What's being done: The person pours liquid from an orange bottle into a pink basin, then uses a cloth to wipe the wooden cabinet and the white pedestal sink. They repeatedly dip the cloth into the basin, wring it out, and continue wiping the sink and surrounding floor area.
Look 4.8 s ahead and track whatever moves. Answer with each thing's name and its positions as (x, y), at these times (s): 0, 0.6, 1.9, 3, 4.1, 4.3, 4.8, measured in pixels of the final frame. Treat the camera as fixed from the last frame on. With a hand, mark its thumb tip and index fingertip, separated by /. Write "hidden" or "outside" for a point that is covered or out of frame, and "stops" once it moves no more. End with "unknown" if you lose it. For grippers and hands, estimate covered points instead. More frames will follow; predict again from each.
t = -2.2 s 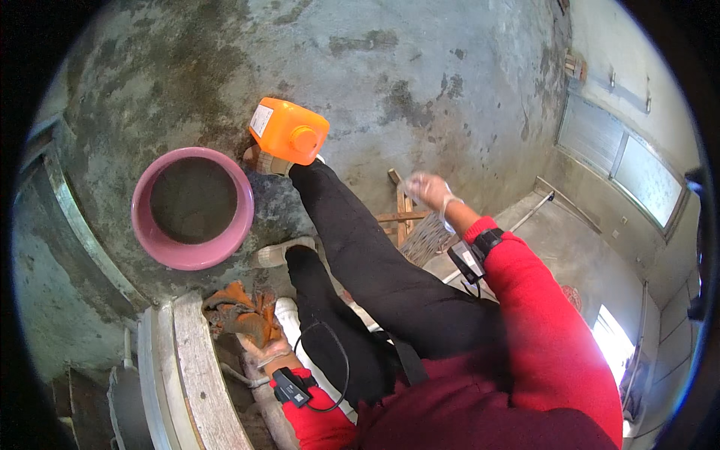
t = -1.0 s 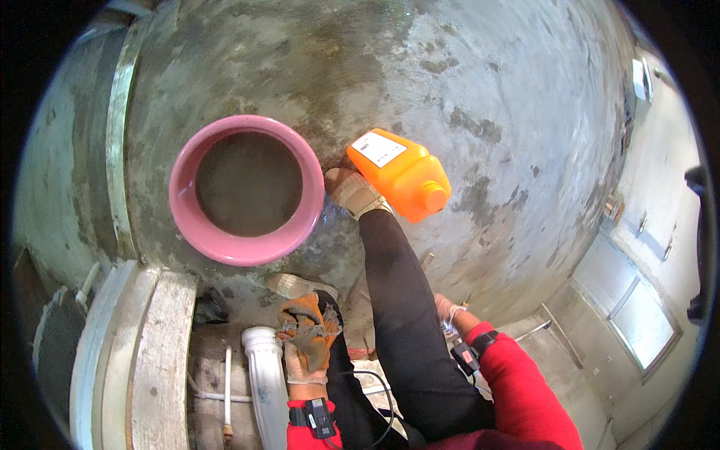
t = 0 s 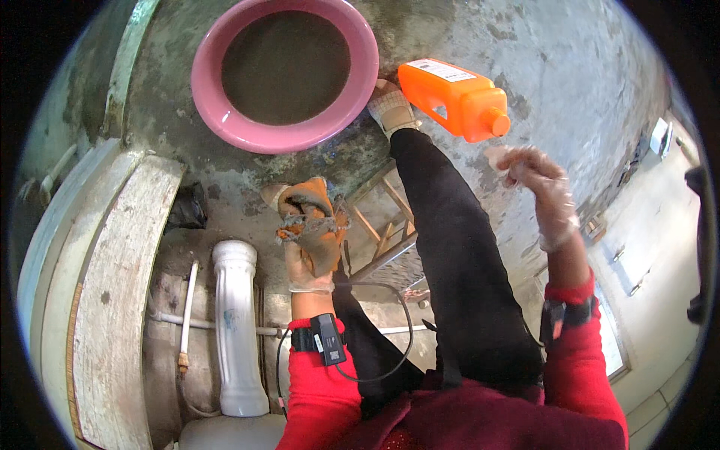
orange cleaning cloth: (312, 223) (281, 188) (241, 220) (222, 229) (194, 272) (206, 288) (196, 293)
left hand: (290, 229)/(298, 205) (261, 180)/(269, 159) (229, 247)/(180, 221) (181, 240)/(159, 239) (154, 299)/(145, 287) (151, 303)/(141, 290) (152, 308)/(143, 291)
right hand: (517, 171)/(504, 162) (310, 113)/(293, 97) (232, 213)/(208, 201) (198, 200)/(206, 191) (213, 259)/(196, 236) (231, 277)/(197, 264) (230, 243)/(220, 236)

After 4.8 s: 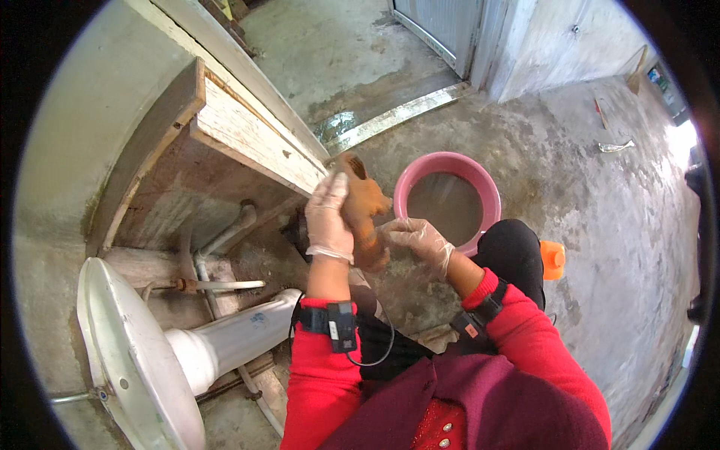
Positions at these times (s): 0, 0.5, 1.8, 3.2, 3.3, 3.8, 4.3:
orange cleaning cloth: (364, 211) (378, 176) (257, 134) (312, 162) (299, 157) (288, 167) (314, 166)
left hand: (345, 178)/(348, 172) (405, 203)/(393, 175) (257, 201)/(247, 195) (254, 205)/(248, 199) (255, 206)/(249, 199) (261, 200)/(255, 193) (260, 212)/(254, 206)
right hand: (391, 229)/(382, 228) (371, 195)/(365, 182) (249, 150)/(239, 112) (286, 146)/(282, 123) (281, 150)/(276, 123) (265, 160)/(257, 123) (278, 158)/(277, 126)

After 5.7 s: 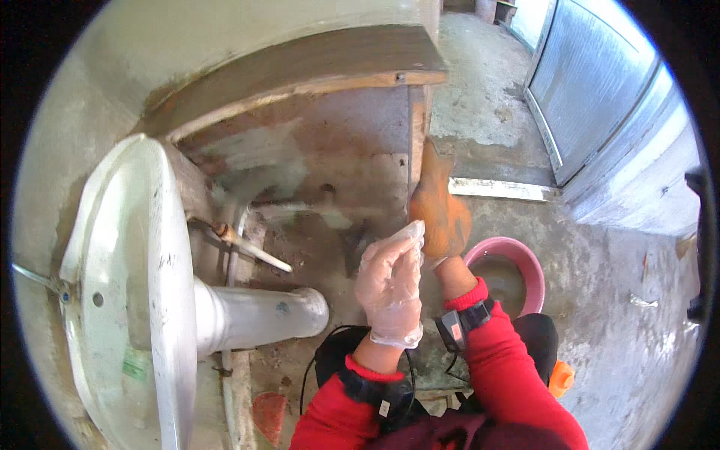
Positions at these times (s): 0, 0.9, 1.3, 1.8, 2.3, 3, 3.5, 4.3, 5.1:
orange cleaning cloth: (439, 208) (420, 214) (445, 189) (429, 209) (416, 183) (417, 186) (420, 234) (405, 241) (411, 243)
left hand: (414, 252)/(413, 240) (416, 248)/(413, 237) (414, 245)/(409, 237) (398, 259)/(397, 248) (407, 262)/(407, 245) (435, 262)/(435, 245) (441, 252)/(440, 234) (443, 254)/(441, 236) (436, 262)/(423, 240)
right hand: (408, 212)/(421, 182) (397, 214)/(426, 173) (401, 197)/(426, 162) (411, 197)/(428, 161) (413, 170)/(411, 154) (416, 179)/(416, 168) (405, 210)/(404, 201) (384, 239)/(390, 227) (398, 226)/(402, 220)

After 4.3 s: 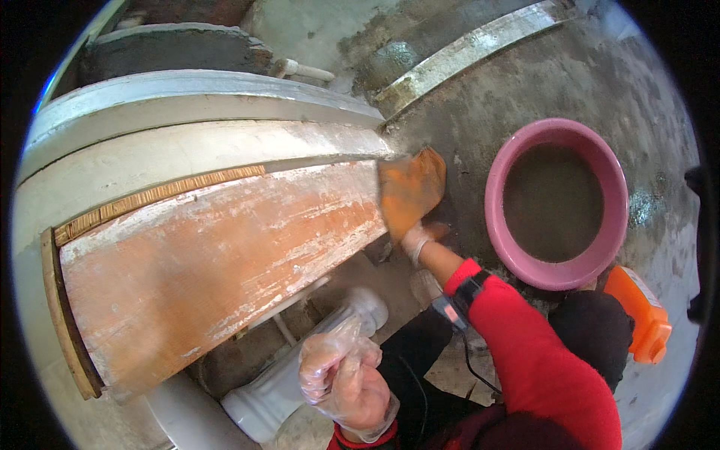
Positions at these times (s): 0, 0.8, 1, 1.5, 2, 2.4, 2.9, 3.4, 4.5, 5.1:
orange cleaning cloth: (411, 189) (410, 201) (354, 239) (419, 203) (459, 282) (479, 349) (376, 341) (253, 384) (192, 289) (185, 300)
left hand: (351, 366)/(333, 345) (335, 394)/(309, 369) (340, 398)/(313, 378) (339, 382)/(321, 374) (347, 323)/(336, 307) (493, 321)/(497, 299) (391, 329)/(379, 294) (229, 373)/(207, 347) (151, 250)/(145, 219) (166, 269)/(163, 244)
right hand: (382, 206)/(382, 185) (379, 196)/(381, 179) (340, 235)/(331, 214) (394, 228)/(395, 200) (387, 289)/(357, 230) (444, 439)/(403, 426) (513, 316)/(512, 281) (506, 333)/(513, 310) (498, 360)/(498, 334) (499, 380)/(498, 354)

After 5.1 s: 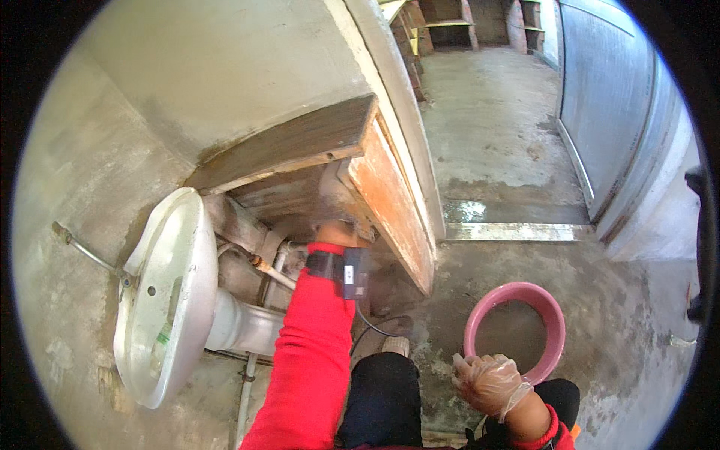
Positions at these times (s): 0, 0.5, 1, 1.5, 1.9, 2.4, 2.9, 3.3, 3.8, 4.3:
orange cleaning cloth: (338, 200) (343, 208) (389, 267) (400, 254) (417, 283) (418, 283) (416, 281) (414, 287) (413, 294) (415, 284)
left hand: (366, 181)/(363, 172) (369, 239)/(361, 230) (401, 243)/(403, 237) (425, 279)/(420, 263) (426, 303)/(424, 292) (430, 311)/(427, 301) (431, 308)/(429, 300) (432, 309)/(430, 300) (429, 294)/(427, 282) (427, 287)/(426, 275)

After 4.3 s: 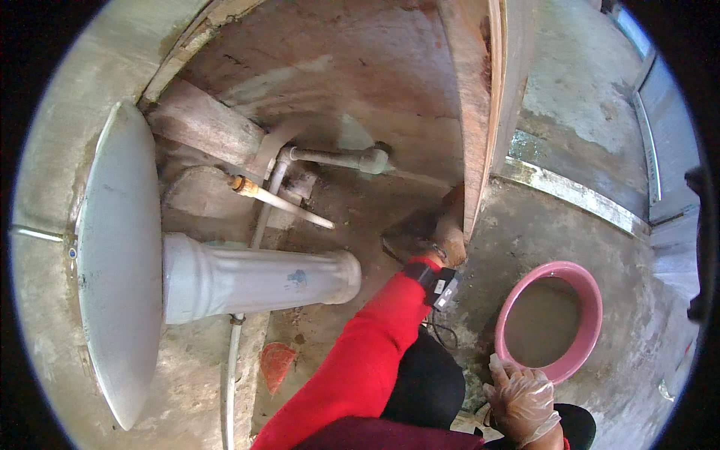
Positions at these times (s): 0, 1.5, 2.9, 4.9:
orange cleaning cloth: (452, 223) (390, 254) (375, 288) (445, 249)
left hand: (466, 231)/(467, 214) (437, 273)/(430, 271) (369, 317)/(365, 273) (231, 421)/(230, 401)
right hand: (492, 392)/(496, 361) (473, 366)/(478, 340) (400, 282)/(396, 246) (467, 245)/(444, 223)

